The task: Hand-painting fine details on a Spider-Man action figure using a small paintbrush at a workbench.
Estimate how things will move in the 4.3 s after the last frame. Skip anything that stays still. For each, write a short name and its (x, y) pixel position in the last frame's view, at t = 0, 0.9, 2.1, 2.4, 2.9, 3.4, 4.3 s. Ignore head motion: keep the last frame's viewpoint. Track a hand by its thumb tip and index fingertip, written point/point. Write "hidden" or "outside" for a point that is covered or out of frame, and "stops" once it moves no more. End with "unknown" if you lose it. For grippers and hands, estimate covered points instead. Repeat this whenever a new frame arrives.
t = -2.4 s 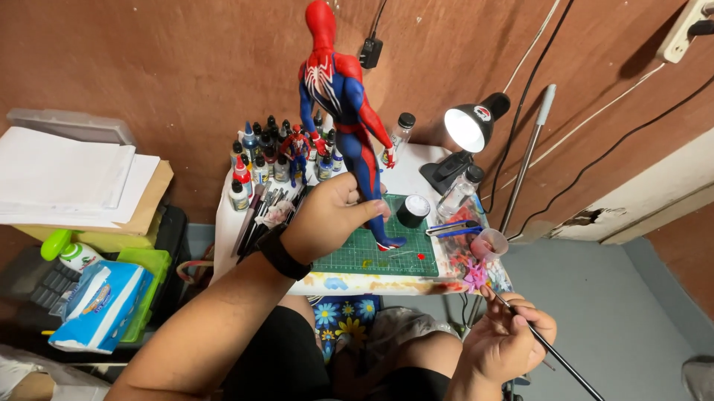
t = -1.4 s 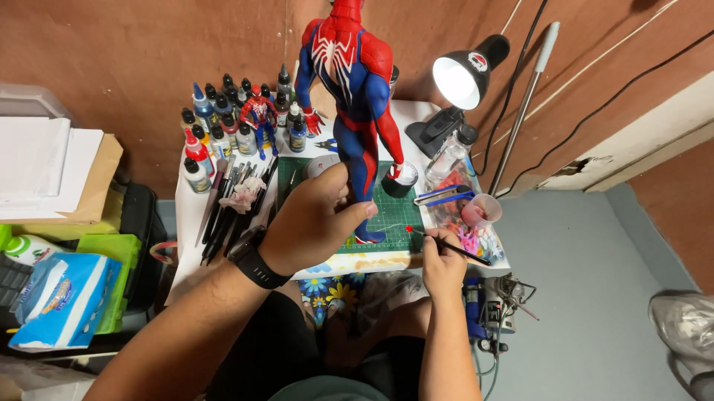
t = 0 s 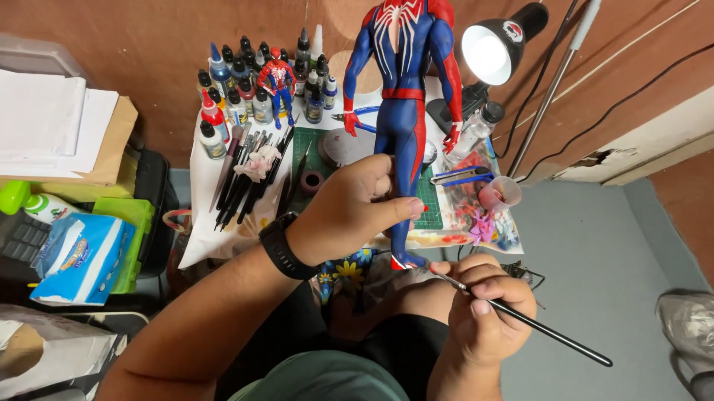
large Spider-Man action figure: (402, 100) (435, 112) stops
left hand: (419, 206)/(403, 200) (432, 220)/(413, 214) (430, 219)/(424, 210) (430, 219)/(424, 209) (430, 219)/(423, 211) (430, 219)/(423, 211) (428, 217)/(411, 211)
right hand: (479, 300)/(477, 294) (471, 303)/(467, 300) (458, 303)/(454, 303) (456, 303)/(453, 302) (457, 305)/(454, 304) (459, 304)/(454, 302) (467, 303)/(462, 301)

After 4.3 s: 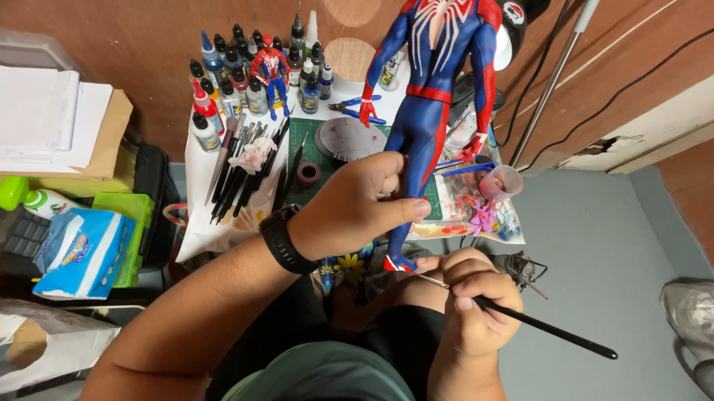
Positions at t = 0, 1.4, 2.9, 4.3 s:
large Spider-Man action figure: (427, 100) (305, 132) (299, 141) (305, 140)
thin black paintbrush: (519, 316) (516, 311) (499, 319) (499, 320)
left hand: (423, 207)/(406, 202) (384, 209)/(390, 210) (389, 225)/(379, 204) (389, 221)/(380, 204)
right hand: (464, 295)/(459, 293) (474, 284)/(474, 280) (454, 284)/(452, 284) (452, 287)/(449, 288)

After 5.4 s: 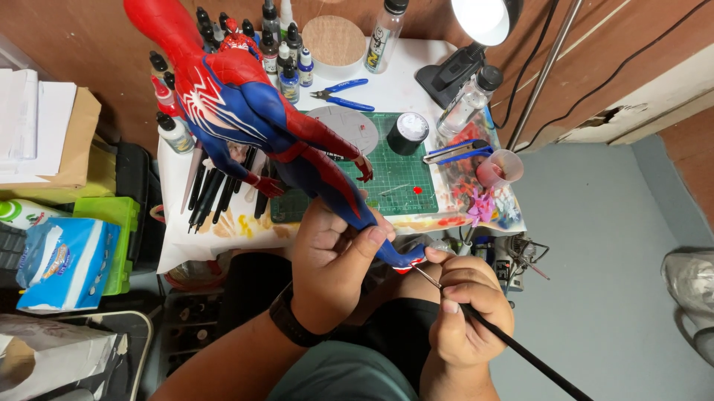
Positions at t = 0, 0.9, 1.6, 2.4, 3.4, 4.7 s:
large Spider-Man action figure: (281, 143) (282, 143) (282, 143) (285, 143) (284, 143) (260, 151)
left hand: (378, 229)/(367, 208) (377, 230)/(368, 208) (378, 230)/(369, 208) (378, 231)/(369, 208) (378, 231)/(371, 206) (386, 245)/(381, 236)

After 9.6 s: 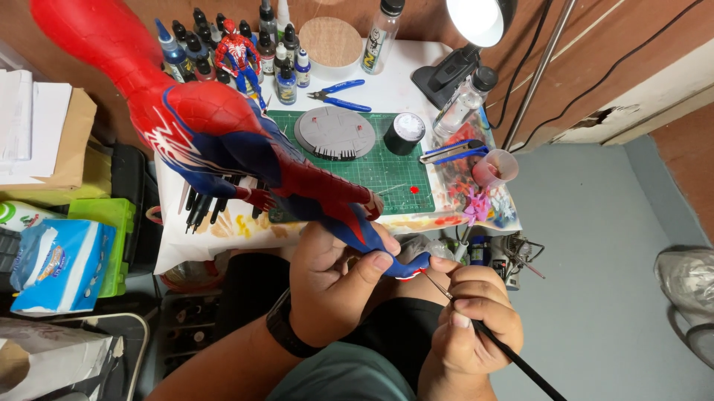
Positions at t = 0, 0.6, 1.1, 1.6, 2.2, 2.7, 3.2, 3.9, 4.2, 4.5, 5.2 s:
large Spider-Man action figure: (257, 162) (256, 165) (259, 162) (262, 156) (263, 148) (255, 109) (259, 99) (324, 113) (328, 113) (332, 120) (334, 127)
thin black paintbrush: (494, 340) (491, 340) (493, 341) (497, 342) (505, 340) (482, 221) (464, 211) (486, 336) (473, 337) (466, 337) (460, 337)
left hand: (385, 256)/(382, 241) (385, 258)/(387, 244) (385, 258)/(381, 243) (387, 256)/(384, 243) (386, 251)/(391, 243) (348, 200)/(337, 167) (344, 194)/(338, 162) (374, 226)/(375, 228) (378, 232)/(375, 229) (382, 238)/(381, 237) (382, 241)/(380, 238)
right hand: (461, 311)/(462, 311) (459, 310)/(461, 311) (462, 310)/(463, 312) (467, 312)/(467, 314) (472, 312)/(472, 312) (449, 206)/(448, 204) (441, 202)/(439, 198) (451, 317)/(452, 310) (446, 320)/(447, 315) (445, 322)/(444, 317) (438, 319)/(438, 317)

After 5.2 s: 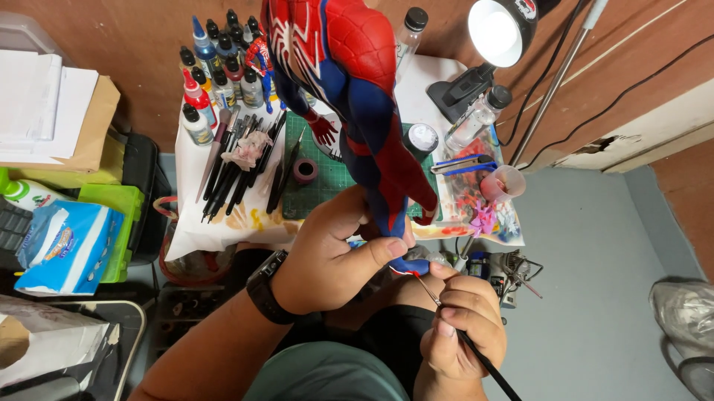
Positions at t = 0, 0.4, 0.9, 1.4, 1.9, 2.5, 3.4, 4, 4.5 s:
large Spider-Man action figure: (366, 128) (366, 129) (365, 126) (369, 119) (368, 113) (375, 88) (383, 105) (359, 117) (359, 122)
thin black paintbrush: (469, 340) (469, 340) (470, 340) (487, 340) (496, 341) (512, 310) (538, 322) (488, 234) (472, 216)
left hand: (402, 239)/(401, 236) (401, 238)/(401, 235) (401, 237)/(400, 234) (402, 231)/(391, 223) (401, 225)/(385, 213) (406, 186)/(398, 185) (396, 200)/(412, 194) (380, 228)/(396, 208) (373, 222)/(386, 207)
right hand: (448, 321)/(447, 320) (451, 323)/(449, 320) (451, 323)/(450, 319) (457, 319)/(458, 315) (453, 313)/(454, 306) (472, 289)/(468, 284) (500, 303)/(498, 297) (458, 217)/(458, 213) (446, 208)/(444, 204)

